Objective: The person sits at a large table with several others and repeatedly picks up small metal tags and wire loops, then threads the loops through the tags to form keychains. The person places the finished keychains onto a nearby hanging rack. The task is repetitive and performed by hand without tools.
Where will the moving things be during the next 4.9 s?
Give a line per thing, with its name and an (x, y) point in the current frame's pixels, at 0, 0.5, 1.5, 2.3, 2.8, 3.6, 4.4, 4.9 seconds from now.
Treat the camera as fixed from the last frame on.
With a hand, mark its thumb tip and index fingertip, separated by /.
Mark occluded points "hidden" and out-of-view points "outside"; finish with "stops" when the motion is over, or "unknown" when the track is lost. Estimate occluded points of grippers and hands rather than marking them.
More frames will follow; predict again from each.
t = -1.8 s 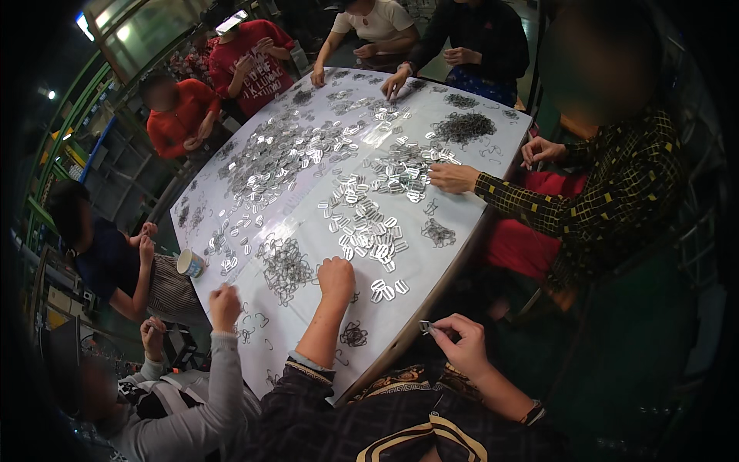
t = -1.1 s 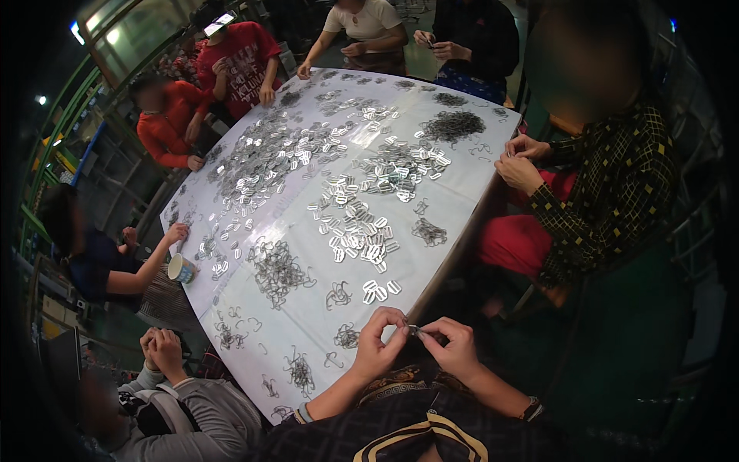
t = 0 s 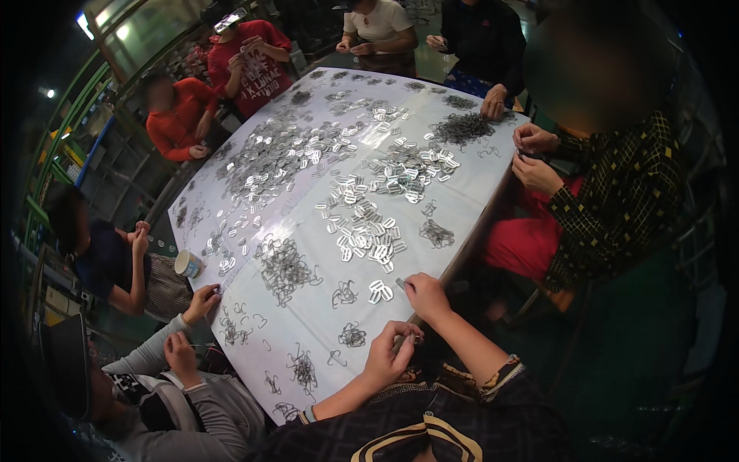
long chain of metal tags and wire hooks: (413, 340) (410, 327) (421, 327) (417, 333) (416, 333) (413, 339) (411, 336) (412, 349)
slotted silver metal tag: (402, 284) (407, 316) (416, 325) (412, 332) (410, 333) (406, 340) (405, 336) hidden
left hand: (412, 337)/(409, 335) (407, 332)/(402, 329) (340, 304)/(343, 298) (351, 298)/(348, 298) (347, 295)/(347, 293) (351, 300)/(349, 298) (402, 338)/(398, 335) (411, 349)/(409, 344)
right hand: (406, 288)/(409, 285) (416, 321)/(415, 316) (427, 331)/(427, 326) (424, 336)/(425, 331) (422, 338)/(423, 332) (419, 342)/(420, 338) (419, 341)/(419, 337) (414, 312)/(416, 306)

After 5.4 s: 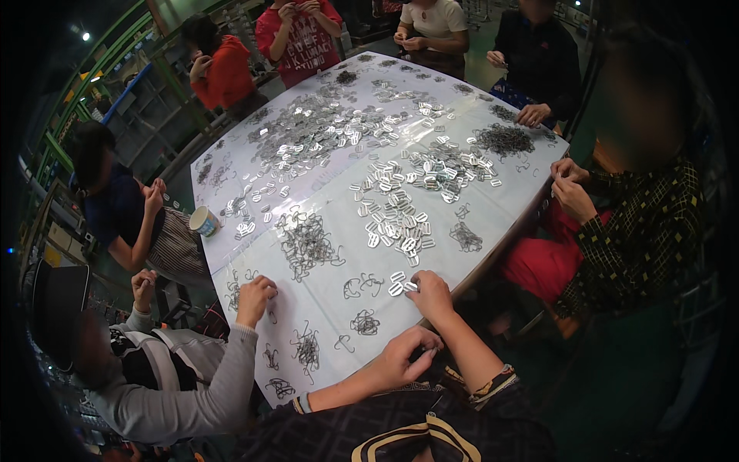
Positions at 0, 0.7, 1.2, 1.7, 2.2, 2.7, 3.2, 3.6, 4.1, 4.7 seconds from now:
long chain of metal tags and wire hooks: (432, 352) (443, 330) (446, 331) (453, 330) (456, 329) (449, 329) (462, 319) (524, 347) (646, 391) hidden
slotted silver metal tag: (410, 286) (447, 322) (451, 328) (457, 326) (458, 325) (452, 328) hidden hidden hidden hidden
left hand: (430, 352)/(428, 350) (436, 343)/(433, 337) (390, 302)/(393, 296) (359, 281)/(359, 281) (397, 296)/(397, 289) (447, 327)/(447, 321) (456, 324)/(456, 317) (465, 298)/(467, 275) (453, 310)/(444, 287) (445, 309)/(446, 289)
right hand: (408, 293)/(413, 282) (446, 323)/(447, 322) (453, 332)/(458, 330) (458, 328)/(464, 328) (459, 327)/(465, 327) (452, 337)/(457, 334) (466, 327)/(470, 321) (533, 316)/(540, 318) (692, 338)/(688, 352) unknown

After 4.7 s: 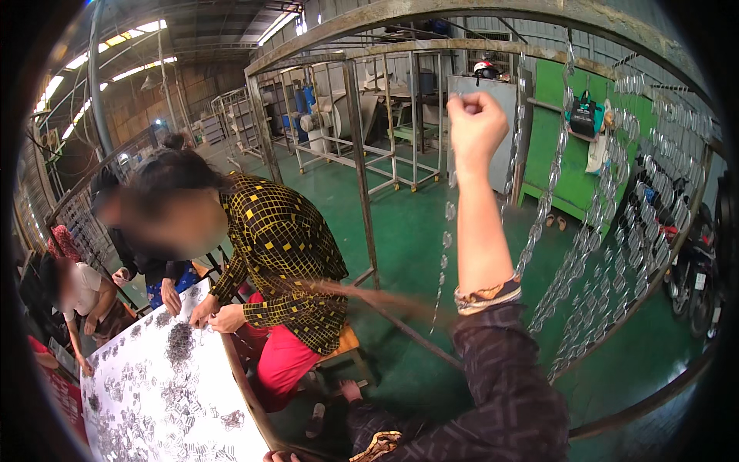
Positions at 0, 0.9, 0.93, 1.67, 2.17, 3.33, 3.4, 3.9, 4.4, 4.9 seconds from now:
long chain of metal tags and wire hooks: (448, 225) (503, 173) (502, 173) (509, 171) (517, 171) hidden hidden hidden hidden hidden
left hand: (295, 453)/(277, 448) (300, 457)/(284, 452) (300, 457)/(285, 452) (298, 457)/(283, 451) (295, 460)/(281, 453) outside outside outside outside outside
right hand: (452, 96)/(460, 107) (507, 54)/(515, 56) (508, 53)/(516, 57) (518, 47)/(527, 53) (522, 48)/(532, 53) (286, 360)/(283, 357) (281, 410)/(279, 409) outside outside outside

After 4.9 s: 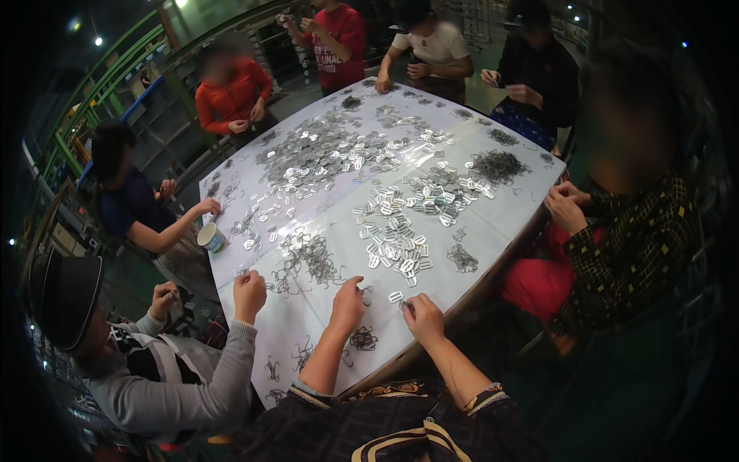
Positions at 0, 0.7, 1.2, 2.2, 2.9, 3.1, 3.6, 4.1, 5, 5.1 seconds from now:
short chain of metal tags and wire hooks: (406, 305) (403, 306) (401, 306) (396, 312) (382, 321) (383, 324) (400, 320) (419, 309) (398, 318) (397, 320)
slotted silver metal tag: (396, 297) (396, 297) (396, 297) (396, 297) (396, 297) (398, 295) (398, 307) (417, 300) (396, 310) (392, 311)
left hand: (360, 292)/(361, 284) (361, 298)/(363, 285) (371, 302)/(373, 296) (392, 313)/(393, 312) (378, 318)/(379, 319) (381, 319)/(382, 320) (400, 322)/(399, 322) (361, 306)/(362, 306) (388, 303)/(391, 302) (383, 304)/(386, 303)
right hand: (405, 307)/(409, 305) (400, 310)/(406, 310) (400, 311)/(406, 311) (398, 321)/(400, 317) (395, 305)/(398, 294) (396, 299)/(402, 292) (401, 308)/(402, 308) (420, 302)/(422, 300) (408, 310)/(409, 304) (419, 291)/(421, 282)

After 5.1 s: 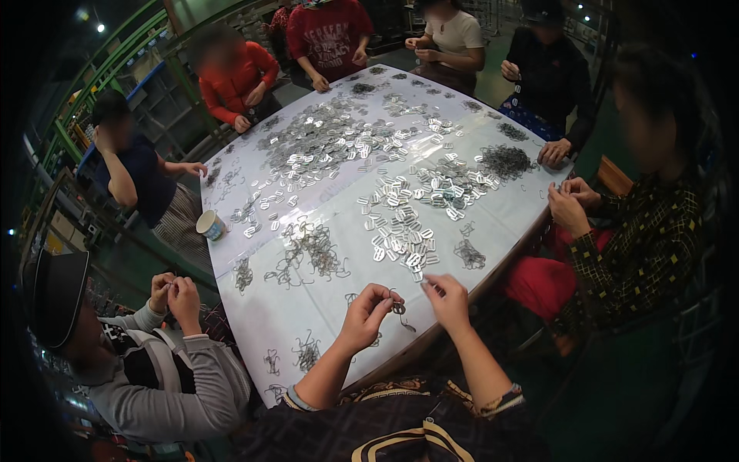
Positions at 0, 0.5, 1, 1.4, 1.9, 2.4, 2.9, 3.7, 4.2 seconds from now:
short chain of metal tags and wire hooks: (403, 318) (403, 324) (412, 313) (417, 306) (445, 308) (487, 334) (474, 345) (466, 354) (465, 354)
left hand: (389, 301)/(392, 299) (391, 311)/(392, 309) (406, 308)/(406, 305) (413, 307)/(412, 307) (434, 318)/(438, 309) (419, 288)/(411, 266) (350, 293)/(353, 285) (371, 309)/(382, 300) (354, 312)/(361, 305)
right hand: (425, 287)/(427, 277) (410, 272)/(413, 263) (420, 277)/(423, 272) (419, 288)/(419, 285) (450, 301)/(456, 303) (493, 325)/(497, 326) (482, 343)/(486, 342) (474, 350)/(479, 350) (471, 351)/(476, 350)

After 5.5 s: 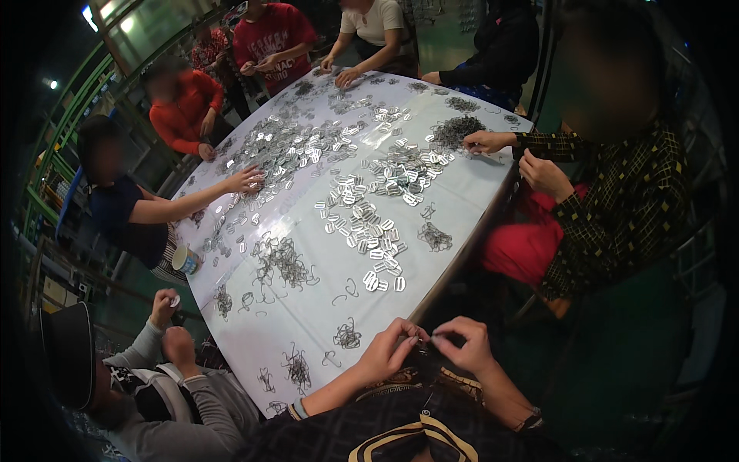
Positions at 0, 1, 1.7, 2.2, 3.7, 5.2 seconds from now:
short chain of metal tags and wire hooks: (425, 343) (419, 326) (427, 333) (429, 331) (416, 349) (437, 329)
left hand: (415, 341)/(414, 336) (418, 339)/(416, 334) (424, 344)/(421, 338) (334, 302)/(334, 302) (412, 350)/(411, 346) (408, 306)/(406, 294)
right hand: (435, 339)/(437, 333) (422, 311)/(423, 305) (430, 329)/(432, 320) (434, 330)/(435, 323) (383, 292)/(387, 280) (442, 326)/(447, 323)

